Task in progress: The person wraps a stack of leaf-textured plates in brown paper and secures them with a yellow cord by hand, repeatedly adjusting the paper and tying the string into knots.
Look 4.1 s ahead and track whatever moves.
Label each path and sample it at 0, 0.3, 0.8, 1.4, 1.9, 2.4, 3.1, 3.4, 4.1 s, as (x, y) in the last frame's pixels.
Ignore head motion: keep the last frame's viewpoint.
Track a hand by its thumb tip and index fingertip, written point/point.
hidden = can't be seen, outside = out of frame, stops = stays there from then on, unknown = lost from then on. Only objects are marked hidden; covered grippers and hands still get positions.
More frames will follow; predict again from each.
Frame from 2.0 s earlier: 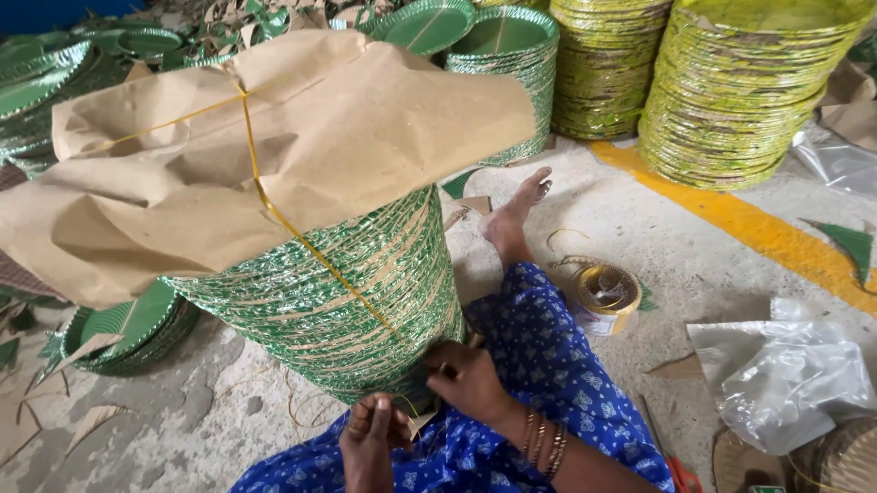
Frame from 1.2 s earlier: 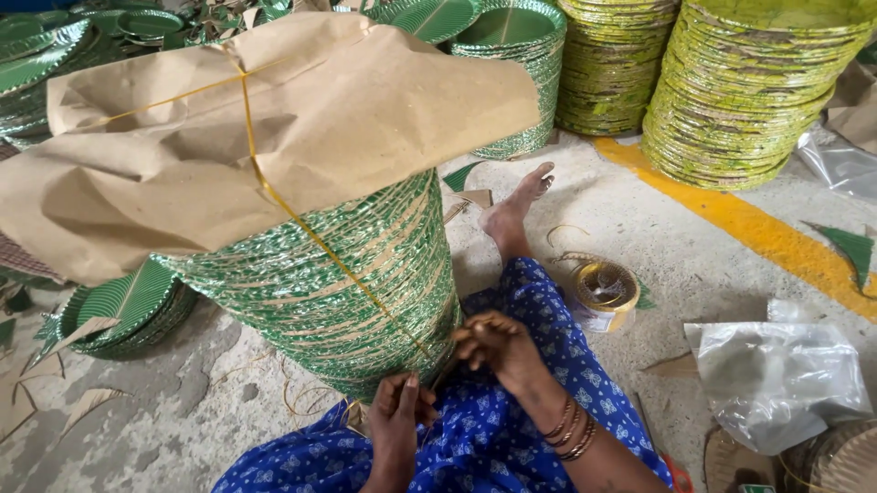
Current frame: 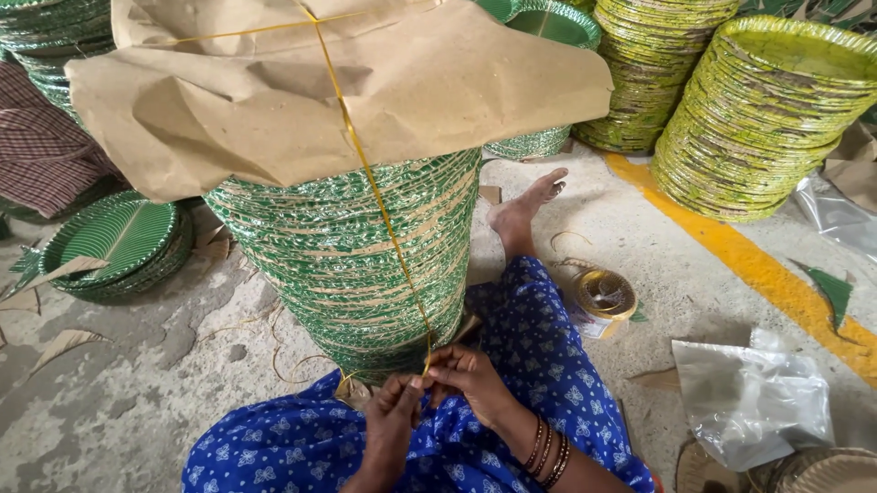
yellow cord: (428, 351) (427, 348) (423, 340) (426, 340) (435, 347) (434, 352) (449, 339) (443, 335) (439, 353)
left hand: (416, 380)/(423, 388) (412, 377)/(420, 384) (408, 371)/(417, 374) (415, 371)/(423, 354) (420, 388)/(428, 367) (432, 384)/(438, 384) (442, 379)/(447, 371) (404, 375)/(412, 360) (425, 384)/(428, 363)
right hand: (432, 369)/(427, 365) (445, 356)/(447, 352) (453, 345)/(451, 354) (443, 380)/(442, 391) (430, 389)/(435, 405) (445, 351)/(443, 369) (488, 329)/(481, 333) (488, 292)/(486, 298) (440, 384)/(440, 384)

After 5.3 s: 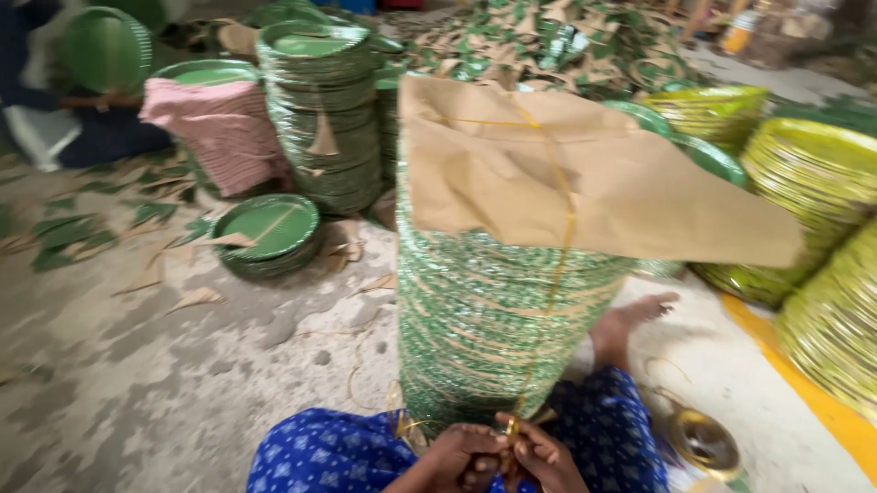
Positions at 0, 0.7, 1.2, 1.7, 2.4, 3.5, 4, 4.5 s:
tall stack of green plates capped with brown paper: (507, 260) (507, 260) (507, 260) (507, 260) (507, 260) (474, 260) (453, 258) (435, 256)
yellow cord: (514, 418) (524, 420) (520, 421) (510, 413) (517, 415) (458, 418) (448, 419) (398, 444)
left hand: (503, 438)/(495, 453) (507, 452)/(512, 453) (519, 456)/(522, 458) (495, 434)/(498, 457) (475, 434)/(483, 429) (424, 429)/(422, 424) (446, 437)/(448, 427) (420, 486)/(433, 464)
right hand: (516, 446)/(505, 419) (528, 434)/(523, 433) (529, 441)/(523, 438) (507, 425)/(492, 423) (578, 387)/(571, 393) (460, 218)/(507, 167) unknown

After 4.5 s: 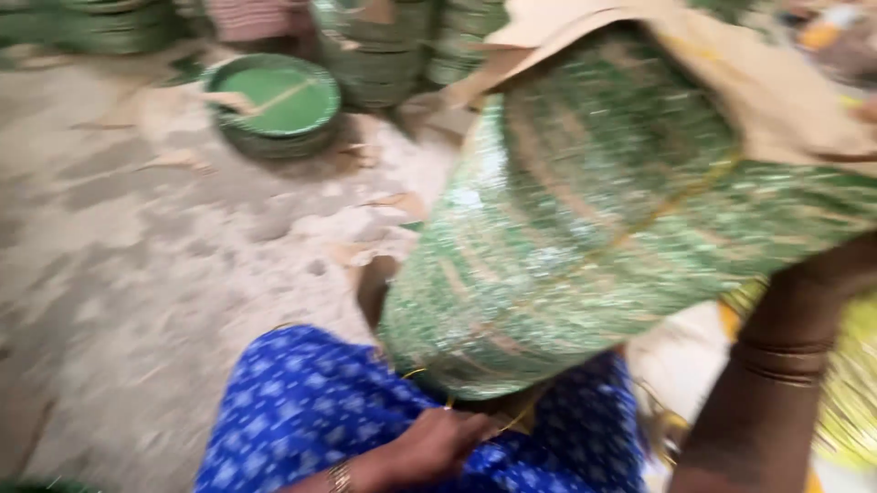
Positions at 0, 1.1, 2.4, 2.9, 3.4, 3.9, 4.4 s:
tall stack of green plates capped with brown paper: (589, 219) (617, 232) (642, 231) stops
yellow cord: (459, 397) (558, 412) (666, 405) (538, 381) (506, 365) (500, 364) (522, 363)
left hand: (474, 448)/(493, 432) outside unknown
right hand: outside/(867, 146) outside (693, 345)/(699, 339) (601, 387)/(595, 355) (567, 340)/(574, 314) (539, 314)/(558, 298) (605, 284)/(615, 297)

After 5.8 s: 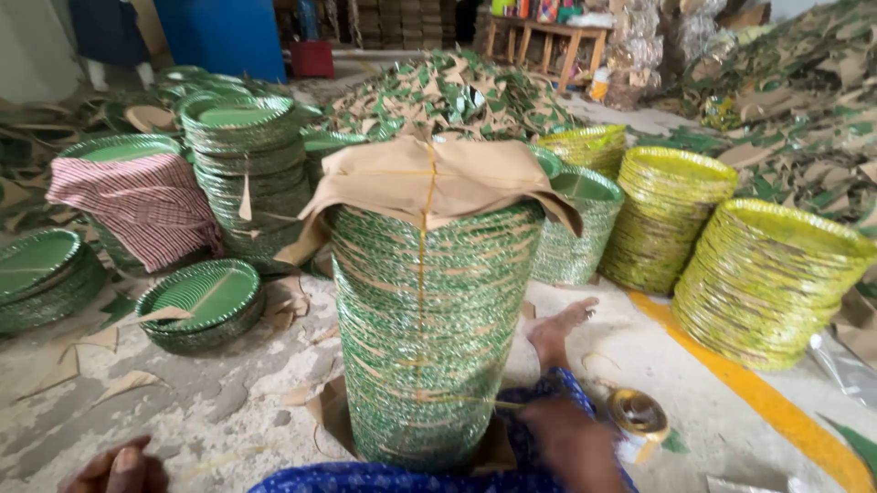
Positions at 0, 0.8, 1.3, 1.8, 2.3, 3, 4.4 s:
tall stack of green plates capped with brown paper: (429, 301) (429, 301) (429, 301) (435, 273) (431, 274) (462, 250) (474, 258)
yellow cord: (432, 397) (485, 428) (493, 415) (501, 401) (509, 388) (404, 330) (504, 328)

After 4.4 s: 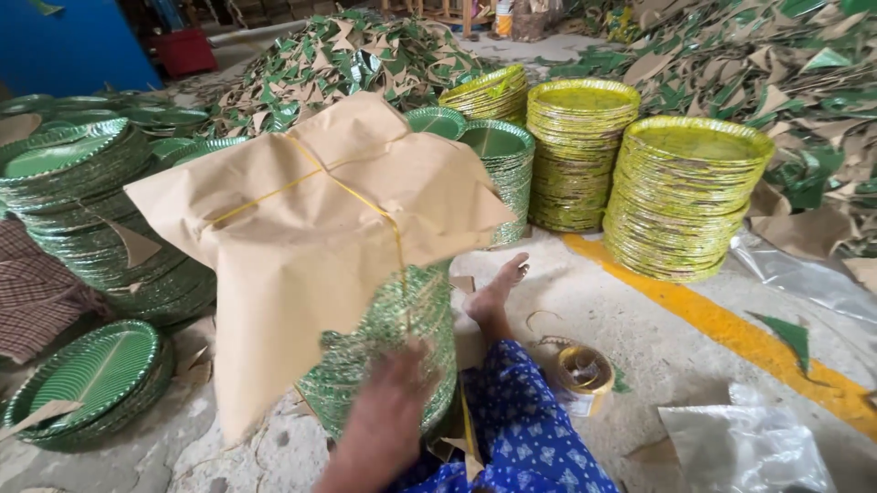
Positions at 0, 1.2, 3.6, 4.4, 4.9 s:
tall stack of green plates capped with brown paper: (356, 274) (356, 274) (356, 274) (313, 272) (324, 304)
yellow cord: (414, 336) (371, 397) (446, 357) hidden hidden
left hand: (412, 405)/(435, 364) (314, 409)/(331, 400) (156, 269)/(159, 247) (377, 270)/(341, 230) (406, 453)/(415, 414)
right hand: (493, 400)/(479, 406) (412, 370)/(412, 372) (535, 352)/(520, 360) unknown

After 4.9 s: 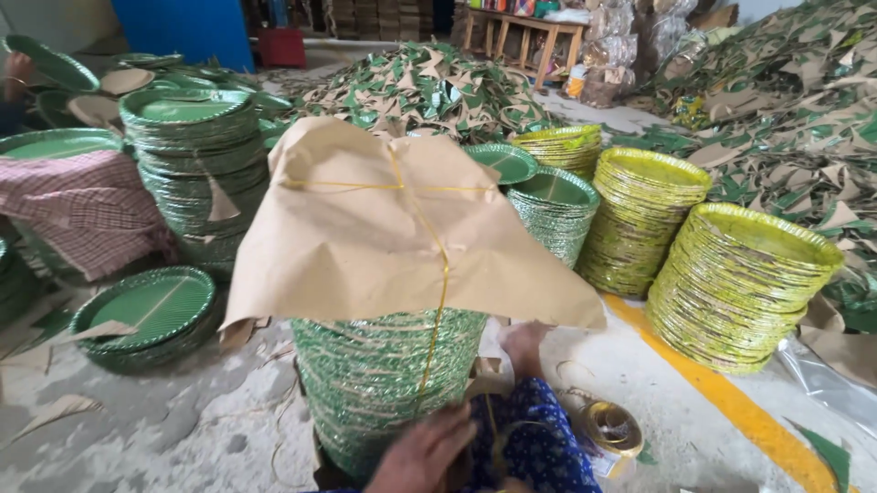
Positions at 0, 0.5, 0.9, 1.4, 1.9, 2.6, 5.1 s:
tall stack of green plates capped with brown paper: (397, 294) (397, 294) (397, 294) (397, 294) (397, 294) (397, 294) (371, 283)
yellow cord: hidden (441, 434) (403, 454) (373, 472) (377, 443) (331, 442) (391, 298)
left hand: (446, 455)/(465, 419) (436, 489)/(444, 469) outside/(369, 492) outside outside (217, 445)/(241, 434) (495, 280)/(487, 254)

